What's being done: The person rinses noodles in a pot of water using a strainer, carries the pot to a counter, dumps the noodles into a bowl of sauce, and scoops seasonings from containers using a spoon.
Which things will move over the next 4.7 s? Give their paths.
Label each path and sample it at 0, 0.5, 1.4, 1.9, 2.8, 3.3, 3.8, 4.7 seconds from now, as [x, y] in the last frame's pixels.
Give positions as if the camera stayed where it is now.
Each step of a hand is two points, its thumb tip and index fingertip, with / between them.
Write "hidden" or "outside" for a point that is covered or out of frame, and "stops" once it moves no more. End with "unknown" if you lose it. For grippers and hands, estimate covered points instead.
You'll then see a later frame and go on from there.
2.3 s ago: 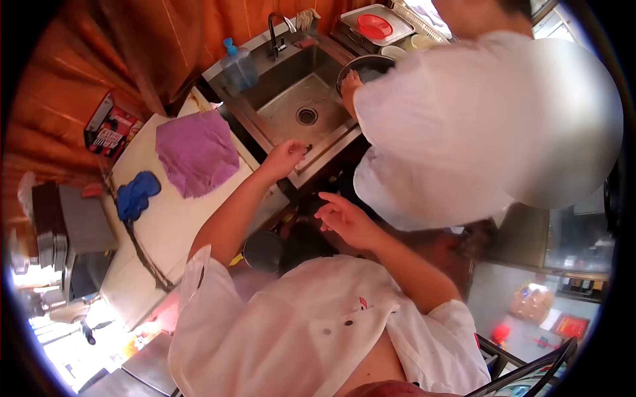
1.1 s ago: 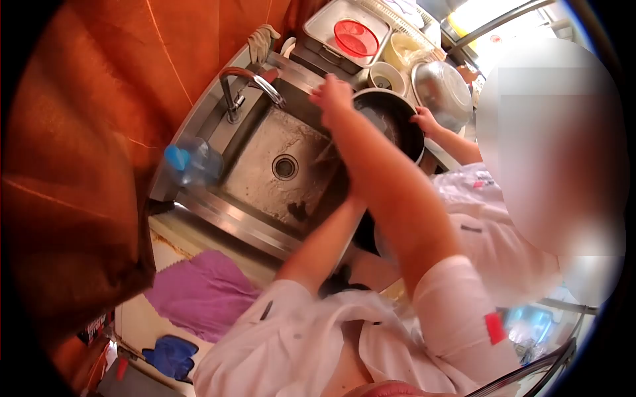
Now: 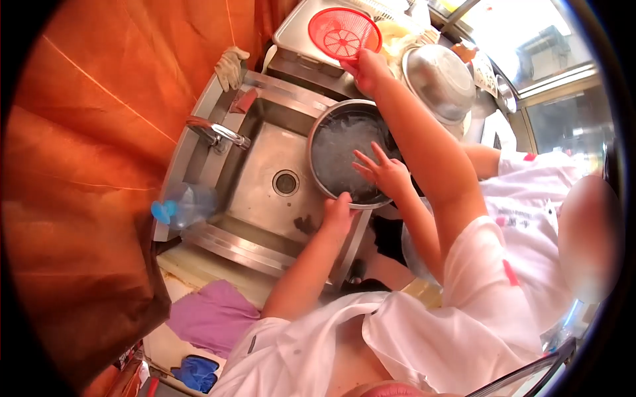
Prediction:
large metal pot: [358, 154] [314, 219] [263, 234] [271, 223] [274, 215] [276, 219] [276, 225] [315, 221]
red plastic strainer: [344, 35] [382, 94] [301, 179] [309, 172] [307, 175] [310, 177] [313, 183] [307, 189]
translucent noodles: [348, 154] [306, 216] [268, 226] [282, 211] [294, 193] [303, 178] [307, 185] [302, 189]
left hand: [349, 197]/[350, 190] [300, 262]/[297, 253] [265, 284]/[259, 280] [278, 278]/[268, 271] [290, 264]/[278, 258] [301, 267]/[265, 266] [302, 269]/[261, 273] [317, 269]/[279, 292]
right hand: [356, 54]/[351, 48] [404, 118]/[397, 99] [318, 183]/[312, 164] [324, 181]/[316, 163] [322, 188]/[312, 170] [322, 191]/[312, 173] [326, 199]/[315, 175] [315, 203]/[305, 181]

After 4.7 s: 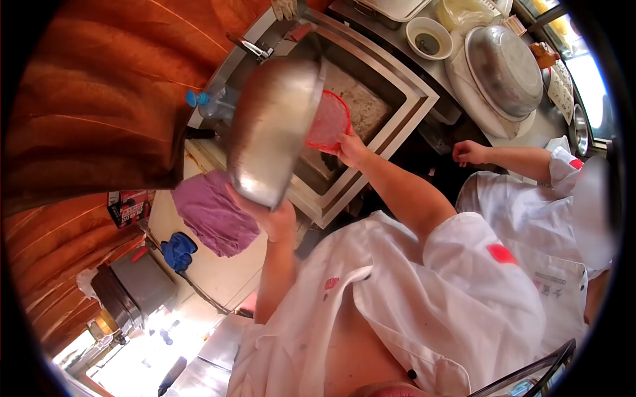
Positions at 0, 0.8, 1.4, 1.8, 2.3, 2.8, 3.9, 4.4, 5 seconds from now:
large metal pot: [275, 129] [308, 135] [296, 140] [299, 146] [286, 149] [290, 148] [278, 152] [273, 150] [246, 162]
red plastic strainer: [329, 121] [320, 106] [297, 117] [291, 131] [290, 126] [293, 127] [284, 118] [288, 130] [295, 108]
translucent noodles: [327, 121] [320, 106] [297, 117] [291, 130] [289, 125] [287, 130] [281, 119] [287, 130] [293, 110]
left hand: [276, 185]/[227, 184] [309, 166]/[309, 157] [300, 175]/[301, 166] [289, 184]/[293, 177] [283, 185]/[287, 179] [286, 185]/[290, 180] [286, 193]/[289, 185] [281, 191]/[283, 184] [249, 209]/[250, 198]
right hand: [334, 138]/[335, 116] [338, 126]/[334, 101] [316, 140]/[315, 111] [310, 153]/[311, 127] [308, 147]/[308, 118] [312, 146]/[311, 115] [311, 141]/[306, 114] [312, 149]/[308, 123] [318, 131]/[316, 101]

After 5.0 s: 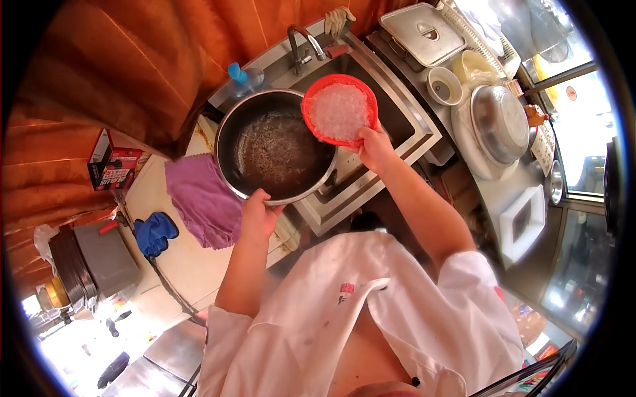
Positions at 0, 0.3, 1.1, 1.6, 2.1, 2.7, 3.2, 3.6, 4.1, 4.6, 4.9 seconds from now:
large metal pot: [276, 147] [261, 150] [256, 109] [278, 107] [295, 105] [322, 134] [343, 126] [337, 128] [338, 125] [338, 140] [338, 145]
red plastic strainer: [340, 110] [340, 107] [337, 122] [347, 125] [347, 117] [342, 112] [334, 97] [336, 96] [336, 99] [342, 79] [301, 83]
translucent noodles: [338, 111] [339, 108] [337, 120] [347, 125] [350, 115] [345, 110] [338, 124] [330, 132] [340, 135] [337, 139] [335, 141]
left hand: [268, 195]/[268, 185] [253, 200]/[256, 190] [249, 177]/[243, 161] [273, 175]/[245, 153] [310, 173]/[272, 160] [340, 172]/[325, 165] [344, 166]/[343, 164] [335, 169]/[334, 166] [342, 166]/[340, 161] [348, 180]/[347, 180] [347, 182]/[345, 182]
right hand: [357, 135]/[359, 110] [357, 131]/[359, 108] [345, 138]/[344, 118] [356, 143]/[355, 123] [367, 128]/[360, 111] [368, 122]/[357, 106] [370, 98]/[343, 82] [370, 102]/[357, 76] [368, 93]/[353, 76] [362, 59]/[351, 38] [313, 64]/[306, 50]

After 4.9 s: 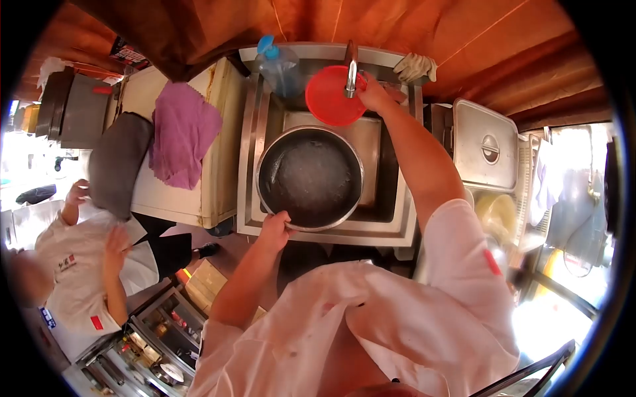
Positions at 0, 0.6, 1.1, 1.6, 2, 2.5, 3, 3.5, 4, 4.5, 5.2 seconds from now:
large metal pot: [310, 179] [329, 174] [325, 151] [342, 161] [333, 156] [334, 153] [327, 155] [322, 158] [327, 158] [332, 154] [326, 155]
red plastic strainer: [336, 95] [354, 95] [423, 131] [477, 154] stops
translucent noodles: [310, 174] [331, 164] [321, 160] [339, 156] [324, 168] [331, 144] [314, 147] [307, 152] [312, 152] [317, 145] [315, 142]
left hand: [288, 216]/[287, 213] [304, 208]/[302, 208] [307, 193]/[307, 191] [314, 201]/[316, 198] [313, 199]/[311, 199] [311, 194]/[314, 187] [311, 192]/[312, 180] [307, 194]/[308, 181] [309, 192]/[311, 188] [309, 190]/[311, 185] [304, 193]/[306, 189]
right hand: [356, 89]/[364, 71] [376, 96]/[375, 86] [438, 154]/[437, 142] [473, 170]/[463, 170] [334, 172]/[335, 141] [328, 183]/[316, 163] [335, 180]/[330, 159] [336, 171]/[330, 148] [335, 160]/[328, 139] [327, 168]/[320, 149] [342, 172]/[332, 150]

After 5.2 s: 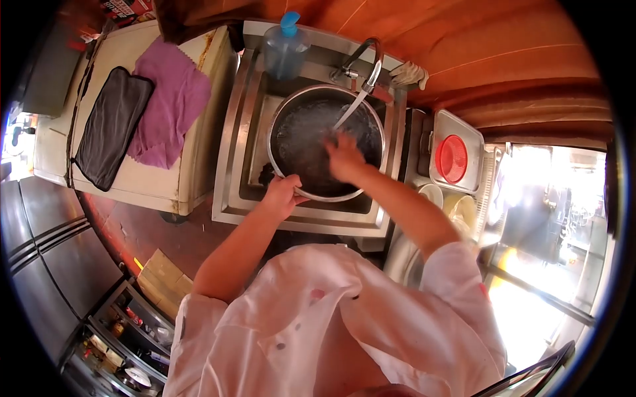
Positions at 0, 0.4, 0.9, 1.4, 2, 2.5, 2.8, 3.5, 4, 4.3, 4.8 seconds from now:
large metal pot: [327, 143] [336, 146] [332, 142] [333, 144] [331, 145] [340, 147] [339, 147] [348, 150] [345, 153] [346, 153] [340, 152]
translucent noodles: [318, 129] [330, 129] [320, 132] [322, 135] [322, 135] [330, 137] [328, 139] [354, 141] [343, 141] [347, 141] [333, 143]
left hand: [301, 180]/[303, 175] [306, 181]/[307, 177] [302, 182]/[305, 177] [302, 183]/[303, 180] [299, 184]/[302, 179] [308, 183]/[310, 181] [306, 185]/[307, 181] [312, 185]/[314, 182] [313, 190]/[315, 187] [314, 190]/[315, 188] [307, 193]/[310, 189]
right hand: [330, 162]/[323, 139] [319, 166]/[311, 148] [323, 164]/[318, 148] [336, 160]/[330, 137] [328, 167]/[327, 148] [333, 155]/[328, 141] [337, 162]/[332, 141] [325, 170]/[316, 153] [332, 178]/[324, 161] [328, 184]/[317, 164] [345, 169]/[341, 157]

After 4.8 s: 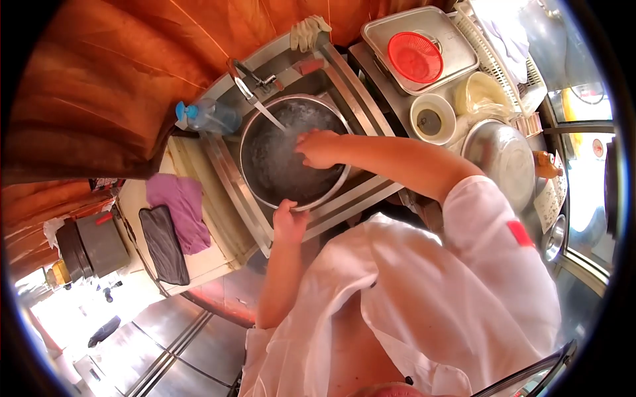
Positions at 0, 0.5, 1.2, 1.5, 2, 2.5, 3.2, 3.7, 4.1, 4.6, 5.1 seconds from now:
large metal pot: [295, 152] [297, 150] [285, 166] [262, 195] [231, 224] [226, 215] [225, 205] [230, 205] stops
red plastic strainer: [414, 58] [414, 58] [415, 54] [405, 76] [319, 169] [292, 181] [291, 174] [293, 174] stops
translucent noodles: [283, 151] [283, 155] [282, 160] [265, 188] [232, 219] [233, 209] [237, 198] [245, 197] [250, 196] stops
left hand: [293, 202]/[295, 197] [295, 200]/[296, 197] [287, 218]/[285, 214] [272, 245]/[269, 240] [241, 272]/[239, 261] [234, 262]/[231, 252] [234, 255]/[231, 244] [240, 253]/[236, 242] stops
right hand: [309, 161]/[301, 154] [275, 140]/[264, 137] [429, 67]/[431, 78] [424, 89]/[420, 87] [330, 186]/[327, 166] [301, 192]/[297, 176] [302, 189]/[297, 167] stops

